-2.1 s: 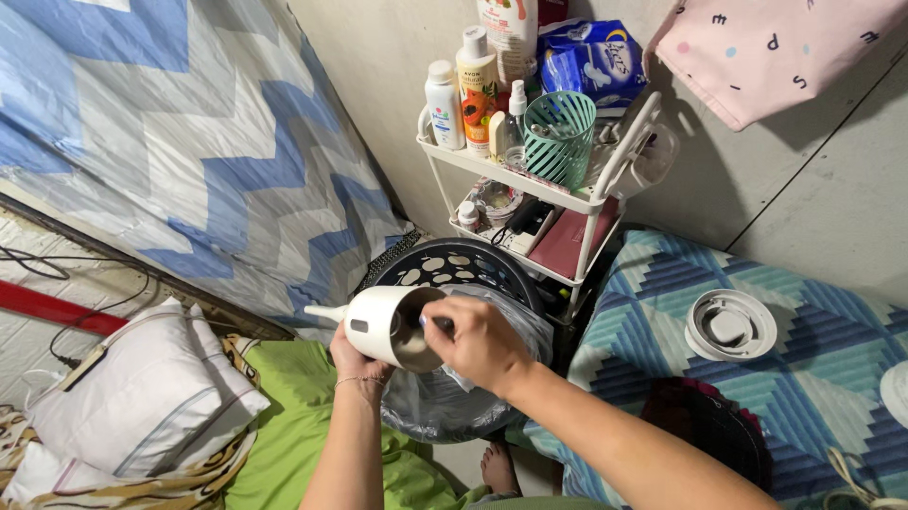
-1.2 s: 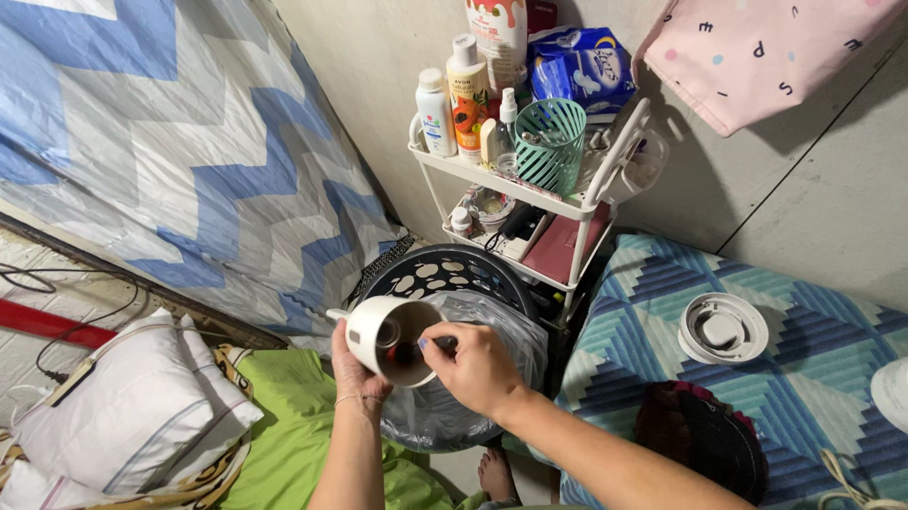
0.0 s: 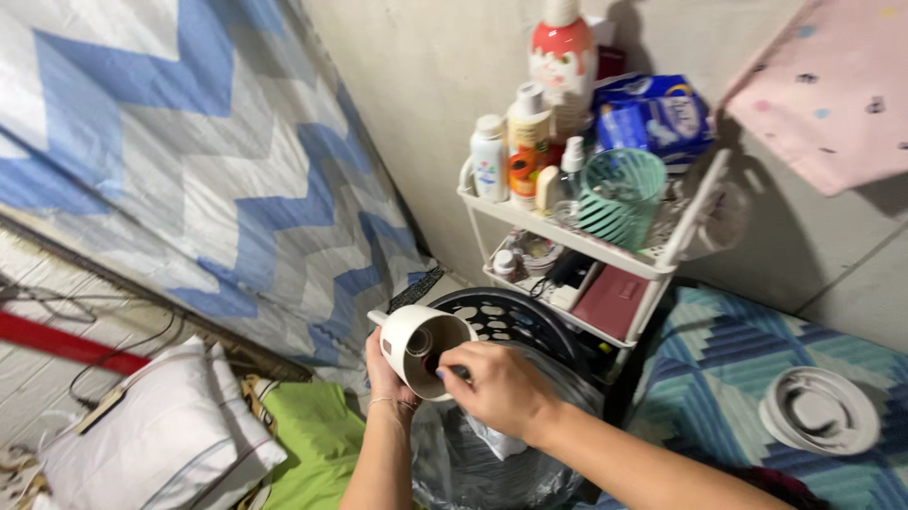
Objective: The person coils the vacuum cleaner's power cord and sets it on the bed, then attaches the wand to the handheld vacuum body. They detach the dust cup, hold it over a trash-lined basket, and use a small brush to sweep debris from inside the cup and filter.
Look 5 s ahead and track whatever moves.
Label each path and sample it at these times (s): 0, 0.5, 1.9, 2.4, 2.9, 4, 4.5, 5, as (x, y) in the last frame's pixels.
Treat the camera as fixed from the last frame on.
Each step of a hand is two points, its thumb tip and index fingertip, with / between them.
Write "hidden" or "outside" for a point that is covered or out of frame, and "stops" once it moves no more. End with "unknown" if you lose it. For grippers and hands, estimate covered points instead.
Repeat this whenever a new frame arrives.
white vacuum dust cup with nozzle: (420, 346) (416, 355) (426, 352) (414, 366) (419, 372) (413, 385) stops
small black and red brush: (451, 370) (452, 347) (456, 350) (467, 359) (453, 380) (454, 403) (438, 388) (434, 400)
left hand: (378, 316)/(408, 310) (367, 330)/(397, 318) (381, 327)/(408, 319) (369, 338)/(397, 332) (370, 343)/(397, 338) (372, 350)/(395, 349) (375, 342)/(397, 342) (380, 348)/(402, 348)
right hand: (443, 373)/(447, 364) (446, 344)/(451, 336) (454, 336)/(461, 348) (461, 342)/(469, 348) (442, 375)/(453, 372) (467, 395)/(460, 395) (456, 441)/(448, 432) (423, 407)/(416, 402)

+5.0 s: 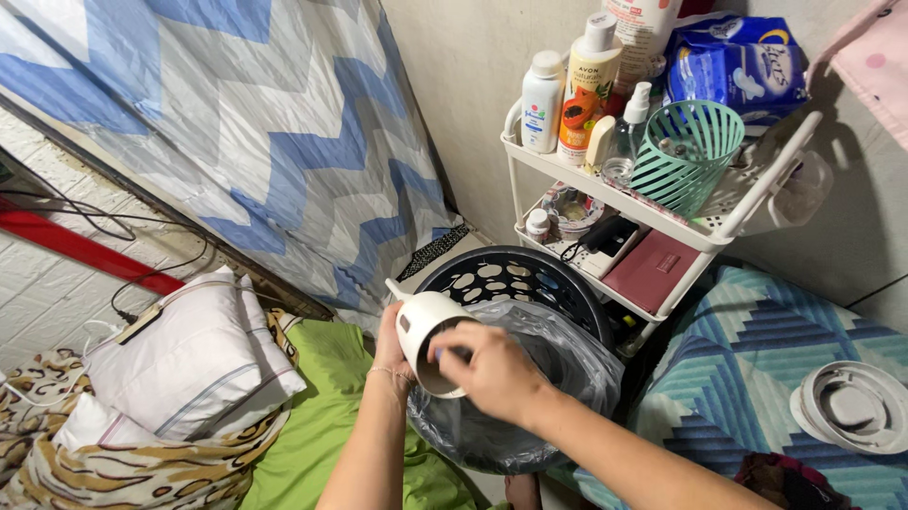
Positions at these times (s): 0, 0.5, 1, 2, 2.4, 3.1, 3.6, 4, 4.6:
white vacuum dust cup with nozzle: (428, 333) (429, 334) (443, 333) (464, 346) (450, 346) (419, 353) (421, 351) (419, 349) (407, 346)
small black and red brush: (457, 353) (536, 341) (545, 348) (534, 352) (560, 330) (469, 374) (454, 392) (460, 367) (441, 380)
left hand: (404, 296)/(426, 299) (391, 304)/(398, 305) (453, 336)/(420, 320) (483, 353)/(452, 332) (431, 331)/(413, 324) (391, 321)/(413, 314) (396, 315)/(416, 311) (393, 316)/(415, 308) (382, 312)/(401, 300)
right hand: (446, 358)/(439, 353) (558, 319)/(541, 330) (556, 342)/(552, 341) (536, 348)/(531, 343) (581, 316)/(569, 324) (465, 394)/(460, 376) (441, 398)/(448, 395) (468, 358)/(462, 356) (427, 374)/(427, 370)

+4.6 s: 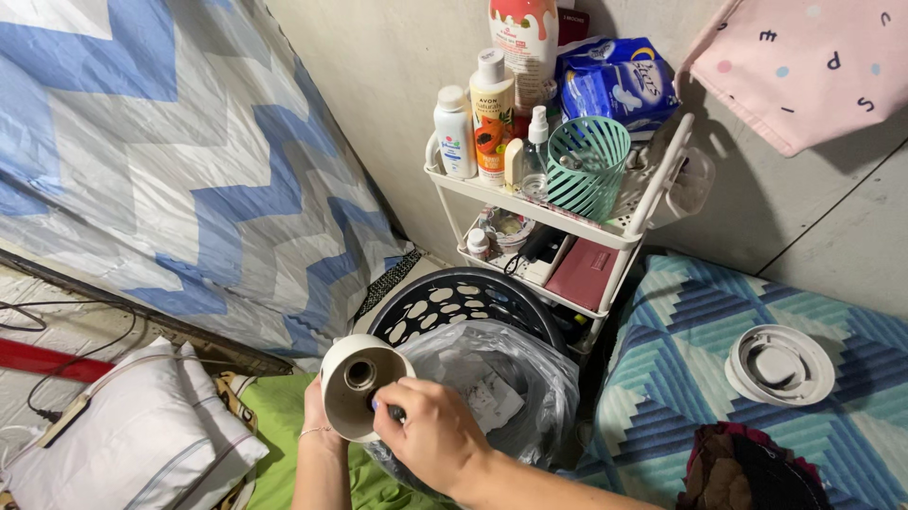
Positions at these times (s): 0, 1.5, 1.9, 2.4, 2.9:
white vacuum dust cup with nozzle: (363, 382) (391, 367) (392, 378) (393, 399) (403, 401)
small black and red brush: (393, 411) (482, 363) (496, 363) (471, 347) (454, 351)
left hand: (332, 353)/(350, 337) (342, 366)/(352, 360) (350, 378)/(341, 377) (388, 398)/(356, 389) (407, 405)/(374, 391)
right hand: (378, 408)/(379, 404) (506, 340)/(488, 356) (519, 334)/(506, 354) (478, 332)/(482, 345) (450, 341)/(455, 344)

